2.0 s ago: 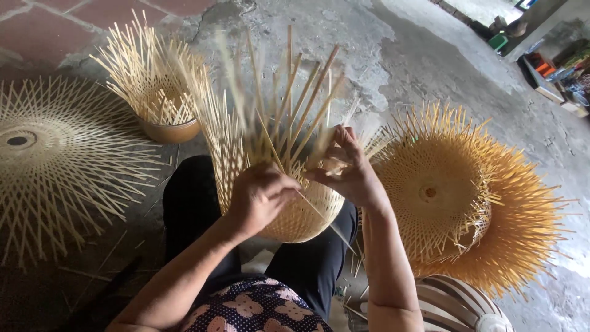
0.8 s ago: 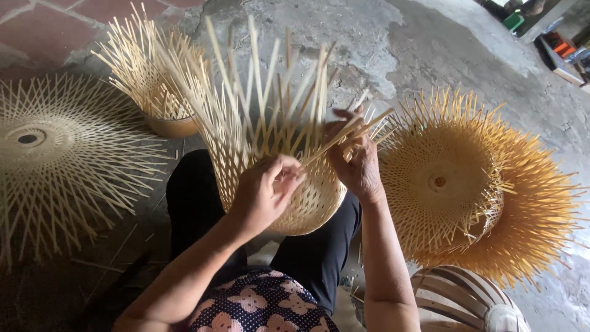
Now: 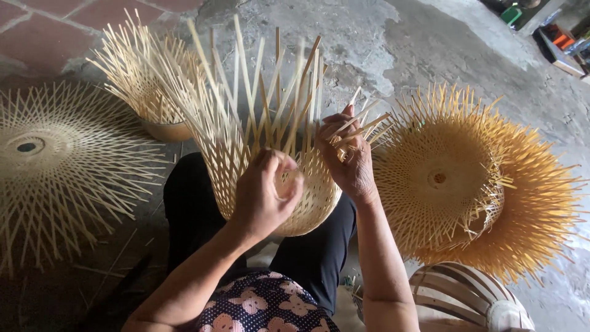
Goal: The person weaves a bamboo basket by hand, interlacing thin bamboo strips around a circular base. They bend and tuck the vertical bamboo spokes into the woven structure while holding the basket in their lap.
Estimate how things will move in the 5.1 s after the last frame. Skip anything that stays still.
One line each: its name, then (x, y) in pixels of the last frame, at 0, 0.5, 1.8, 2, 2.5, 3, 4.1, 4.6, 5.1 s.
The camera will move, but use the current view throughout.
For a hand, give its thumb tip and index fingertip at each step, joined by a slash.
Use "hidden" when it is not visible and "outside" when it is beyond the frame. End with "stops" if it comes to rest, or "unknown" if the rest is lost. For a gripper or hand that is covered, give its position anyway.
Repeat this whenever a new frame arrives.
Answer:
left hand: (296, 177)/(290, 167) (294, 183)/(297, 172) (289, 177)/(291, 159) (259, 158)/(256, 134) (286, 160)/(275, 134) (289, 168)/(280, 128) (285, 175)/(282, 167) (295, 178)/(293, 181) (290, 177)/(291, 179)
right hand: (322, 141)/(322, 136) (320, 149)/(331, 119) (312, 140)/(320, 124) (319, 137)/(330, 110) (310, 134)/(313, 133) (314, 135)/(314, 124) (312, 135)/(314, 130) (313, 144)/(321, 116) (310, 154)/(309, 136)

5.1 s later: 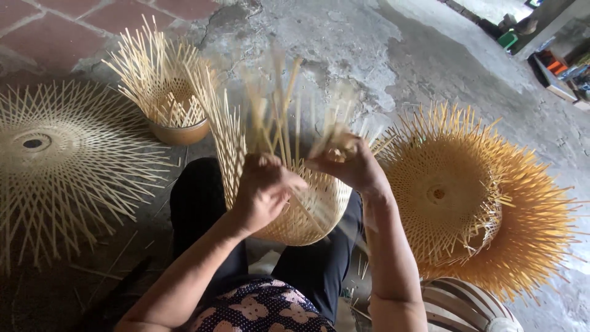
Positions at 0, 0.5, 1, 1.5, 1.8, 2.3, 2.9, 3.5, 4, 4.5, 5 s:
left hand: (298, 183)/(300, 186) (296, 177)/(291, 169) (302, 183)/(300, 175) (298, 184)/(298, 171) (303, 187)/(303, 187) (303, 182)/(297, 175) (299, 189)/(300, 192) (296, 181)/(288, 175) (291, 173)/(291, 144) (295, 181)/(292, 152) (303, 183)/(298, 155)
right hand: (318, 162)/(318, 145) (322, 146)/(321, 149) (334, 146)/(333, 134) (326, 149)/(327, 139) (315, 161)/(319, 142) (320, 181)/(328, 168) (307, 168)/(313, 147) (311, 164)/(310, 155) (328, 161)/(326, 156) (328, 158)/(332, 145) (327, 158)/(333, 146)

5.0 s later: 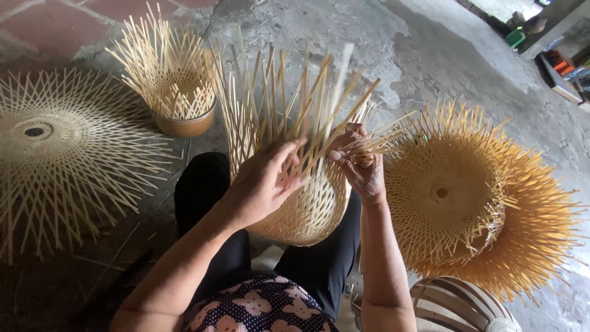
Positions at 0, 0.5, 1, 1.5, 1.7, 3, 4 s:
left hand: (306, 180)/(302, 151) (308, 183)/(302, 177) (313, 192)/(315, 192) (308, 183)/(298, 175) (305, 182)/(299, 178) (301, 187)/(302, 187) (305, 190)/(308, 185)
right hand: (331, 155)/(337, 143) (327, 157)/(334, 137) (320, 169)/(327, 152) (318, 180)/(322, 174) (327, 155)/(329, 157) (313, 164)/(318, 149) (315, 163)/(319, 141)

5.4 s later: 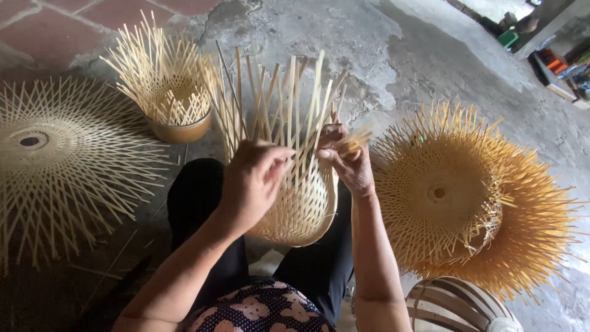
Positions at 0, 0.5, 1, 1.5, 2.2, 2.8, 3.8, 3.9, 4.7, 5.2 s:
left hand: (291, 165)/(288, 154) (303, 182)/(298, 182) (304, 183)/(299, 184) (303, 180)/(293, 170) (285, 160)/(285, 145) (288, 155)/(285, 134) (299, 176)/(293, 166) (301, 179)/(296, 171) (303, 166)/(292, 157) (298, 164)/(297, 156)
right hand: (323, 156)/(326, 139) (317, 161)/(329, 122) (307, 169)/(311, 154) (326, 175)/(322, 161) (310, 162)/(316, 148) (312, 161)/(316, 145) (312, 172)/(318, 159) (315, 169)/(319, 161) (312, 163)/(317, 155) (309, 153)/(319, 122)

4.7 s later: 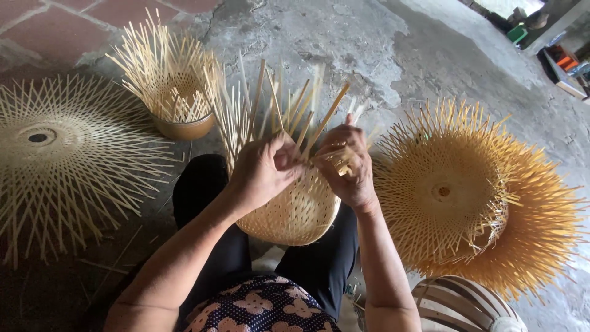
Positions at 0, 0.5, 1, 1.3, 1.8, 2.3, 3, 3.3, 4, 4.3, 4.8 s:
left hand: (304, 165)/(293, 156) (299, 162)/(299, 155) (275, 147)/(269, 124) (277, 157)/(276, 134) (292, 174)/(282, 167) (284, 194)/(278, 177) (280, 186)/(276, 170) (284, 177)/(283, 165) (296, 181)/(294, 173) (292, 170)/(287, 159) (282, 195)/(277, 180)
right hand: (314, 162)/(318, 154) (310, 152)/(320, 121) (313, 145)/(313, 133) (332, 144)/(327, 139) (319, 146)/(318, 135) (294, 173)/(300, 139) (296, 178)/(319, 135) (297, 180)/(308, 131) (305, 183)/(309, 163) (299, 159)/(308, 157) (299, 168)/(304, 144)

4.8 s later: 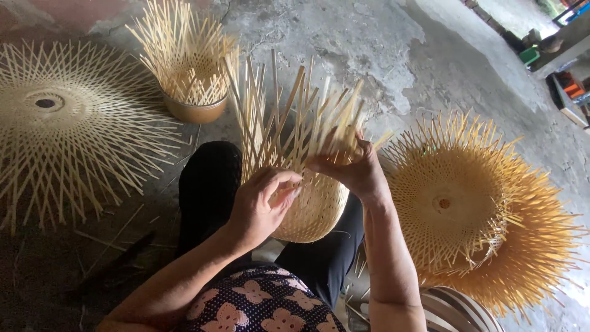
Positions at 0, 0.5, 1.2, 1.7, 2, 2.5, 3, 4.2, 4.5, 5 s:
left hand: (298, 190)/(296, 175) (306, 159)/(307, 143) (296, 172)/(295, 149) (298, 190)/(299, 161) (295, 194)/(295, 170) (290, 171)/(290, 153) (302, 165)/(299, 159) (317, 197)/(318, 170) (321, 162)/(328, 147) (329, 167)/(323, 158)
right hand: (316, 165)/(324, 142) (310, 175)/(320, 169) (315, 155)/(324, 157) (315, 157)/(323, 150) (313, 164)/(319, 145) (309, 162)/(310, 160) (307, 163)/(318, 157) (341, 152)/(352, 135) (335, 167)/(344, 161) (336, 160)/(342, 157)

